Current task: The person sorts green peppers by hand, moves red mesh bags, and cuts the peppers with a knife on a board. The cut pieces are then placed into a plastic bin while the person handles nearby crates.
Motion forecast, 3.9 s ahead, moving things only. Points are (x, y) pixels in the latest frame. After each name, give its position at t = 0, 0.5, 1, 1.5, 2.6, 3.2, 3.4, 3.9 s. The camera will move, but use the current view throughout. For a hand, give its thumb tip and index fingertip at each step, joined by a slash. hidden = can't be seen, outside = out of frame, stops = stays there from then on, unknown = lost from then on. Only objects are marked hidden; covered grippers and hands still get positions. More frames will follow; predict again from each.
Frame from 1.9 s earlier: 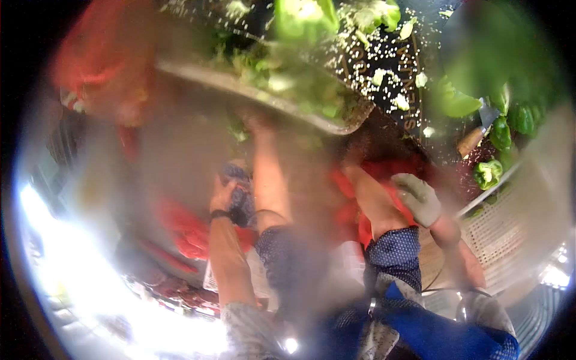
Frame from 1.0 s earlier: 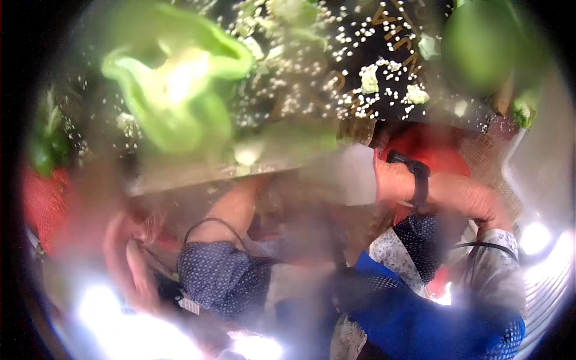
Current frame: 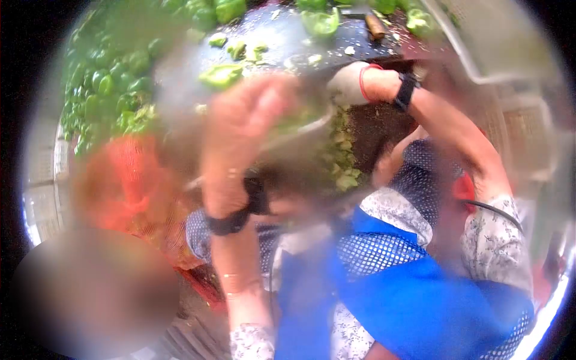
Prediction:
white plastic bin of pepper scraps: (270, 121) (261, 129) (260, 123) (275, 157) (259, 121) stops
left hand: (280, 85)/(292, 84) (280, 158)/(261, 137) (291, 135)/(283, 125) (303, 159)/(303, 161) (196, 153)/(191, 147) (210, 141)/(201, 131) (205, 151)/(198, 146) (144, 160)/(137, 148)
right hand: (340, 101)/(339, 98) (318, 109)/(317, 117) (333, 104)/(332, 108) (350, 133)/(351, 133) (288, 135)/(289, 130) (354, 183)/(354, 178) (340, 191)/(344, 192) (285, 164)/(273, 145)

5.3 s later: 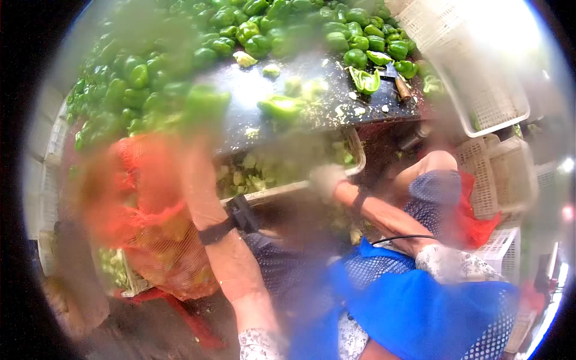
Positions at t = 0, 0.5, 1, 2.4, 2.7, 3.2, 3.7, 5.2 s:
white plastic bin of pepper scraps: (284, 166) (296, 169) stops
green pepper half with pale core: (282, 107) (282, 107) (282, 107) (304, 81) (270, 98) (280, 100) (276, 75) (322, 51)
dark green pepper piece: (205, 110) (216, 97) (241, 89) (267, 88) stops
left hand: (194, 121)/(194, 114) (213, 116)/(203, 105) (237, 103)/(233, 93) (309, 105)/(285, 71) (286, 105)/(278, 85) (284, 119)/(264, 96) (236, 72)/(272, 62) (249, 80)/(264, 75)
right hand: (316, 186)/(321, 183) (291, 86)/(286, 75) (312, 159)/(302, 148) unknown

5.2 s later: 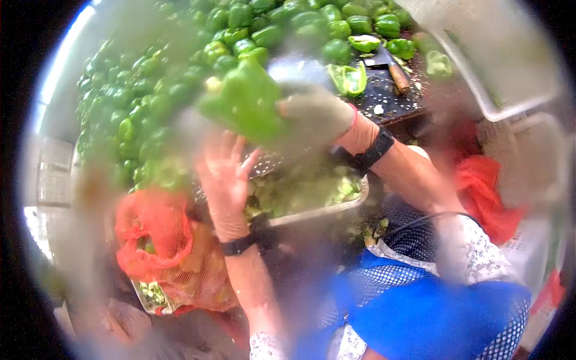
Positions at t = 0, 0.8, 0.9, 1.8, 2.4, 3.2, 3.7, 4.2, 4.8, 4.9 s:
green pepper half with pale core: (243, 101) (293, 105) (327, 90) hidden hidden hidden hidden hidden hidden hidden
hollow green pepper half: (347, 78) (347, 78) (347, 78) (347, 78) (332, 89) (284, 128) (284, 128) (280, 142) (303, 157) (309, 188)
left hand: (192, 152)/(214, 128) (295, 139)/(287, 118) (312, 142)/(302, 121) (273, 144)/(270, 127) (269, 127)/(271, 115) (275, 135)/(280, 125) (260, 130)/(288, 120) (255, 134)/(263, 123) (210, 139)/(215, 126) (189, 150)/(194, 134)
right hand: (274, 111)/(250, 111) (313, 96)/(311, 88) (349, 92)/(348, 81) (532, 172)/(533, 159) (341, 87)/(343, 80) (312, 74)/(306, 61) (302, 154)/(285, 146) (303, 125)/(300, 119) (313, 145)/(306, 134) (308, 150)/(308, 138)

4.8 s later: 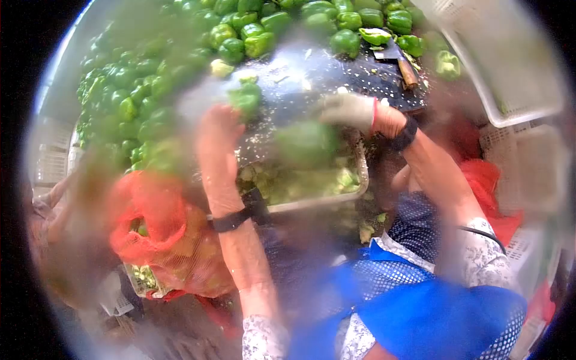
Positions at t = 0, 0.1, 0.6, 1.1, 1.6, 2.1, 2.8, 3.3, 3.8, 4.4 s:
hollow green pepper half: (306, 144) (309, 176) hidden hidden hidden hidden hidden hidden hidden hidden
dark green pepper piece: (245, 101) (245, 101) (235, 110) (255, 108) (293, 113) (282, 111) (264, 166) hidden hidden hidden
left hand: (210, 119)/(217, 106) (188, 129)/(194, 114) (173, 134)/(181, 120) (248, 120)/(251, 101) (299, 130)/(289, 107) (270, 118)/(274, 110) (178, 150)/(171, 132) (164, 144)/(167, 127) (182, 117)/(189, 105) (223, 108)/(227, 99)
right hand: (317, 132)/(310, 121) (311, 137)/(311, 125) (248, 121)/(238, 106) (284, 112)/(273, 75) (304, 112)/(290, 87) (285, 119)/(284, 104) (282, 160)/(270, 142) (266, 79)/(265, 74) (251, 46)/(257, 38) (272, 21)/(277, 13)

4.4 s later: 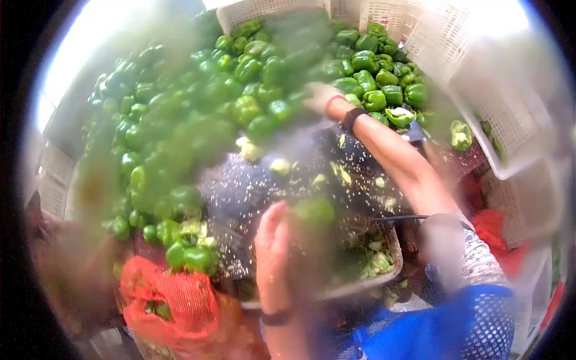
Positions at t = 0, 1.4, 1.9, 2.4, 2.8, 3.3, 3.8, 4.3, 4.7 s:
wooden-handled cleaver: (416, 133) (416, 133) (413, 132) (389, 166) (369, 214) (373, 188) (365, 189) (354, 185) (345, 182)
light green bell pepper: (314, 214) (316, 221) (334, 215) (337, 214) (338, 231) (350, 185) (357, 150) stops
green bell pepper: hidden (294, 178) (294, 178) (294, 178) (294, 178) (309, 178) (290, 201) (304, 194) (309, 193)
left hand: (286, 216)/(285, 203) (297, 222)/(286, 209) (314, 219)/(305, 222) (322, 218)/(318, 214) (291, 224)/(285, 217) (318, 196)/(300, 166) (288, 214)/(274, 201) (303, 204)/(281, 191) (316, 203)/(290, 195)
right hand: (305, 102)/(308, 92) (410, 145)/(410, 131) (419, 143)/(422, 141) (416, 207)/(410, 183) (389, 259)/(380, 233) (391, 224)/(384, 203) (393, 231)/(386, 203) (363, 250)/(359, 236) (333, 227)/(329, 220)

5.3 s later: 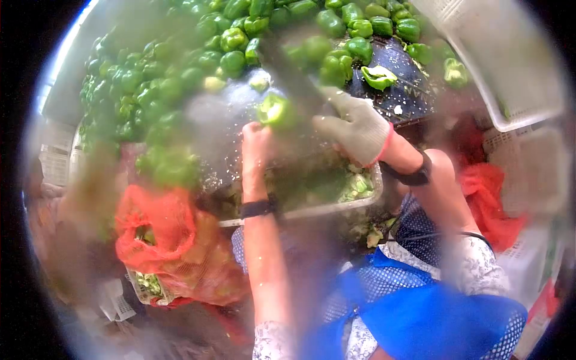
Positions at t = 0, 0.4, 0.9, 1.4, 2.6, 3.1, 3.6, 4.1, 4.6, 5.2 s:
wooden-handled cleaver: (295, 81) (278, 110) (334, 55) (347, 57) (277, 125) (308, 88) (294, 148) (245, 110) (265, 93) hidden
green bell pepper: (273, 111) (262, 118) (286, 92) (286, 92) hidden hidden hidden hidden hidden hidden
large green bell pepper: (283, 61) (283, 61) (283, 61) (274, 50) (252, 128) (259, 115) (259, 115) hidden hidden hidden
round green bell pepper: hidden hidden hidden hidden (182, 82) (220, 55) (214, 107) (245, 132) (254, 116) (252, 102)
left hand: (265, 126)/(257, 125) (266, 125)/(252, 126) (246, 102)/(236, 84) (277, 55)/(261, 46) (258, 138)/(232, 122) (242, 59)/(226, 47) (210, 113)/(202, 104) (233, 142)/(221, 134) (244, 118)/(236, 114) (301, 71)/(290, 58)
right hand: (319, 123)/(315, 101) (309, 134)/(309, 133) (341, 89)/(329, 63) (359, 92)/(350, 73) (296, 144)/(292, 134) (332, 112)/(321, 103) (331, 158)/(311, 143) (280, 148)/(269, 124) (292, 128)/(284, 114) (363, 101)/(359, 90)

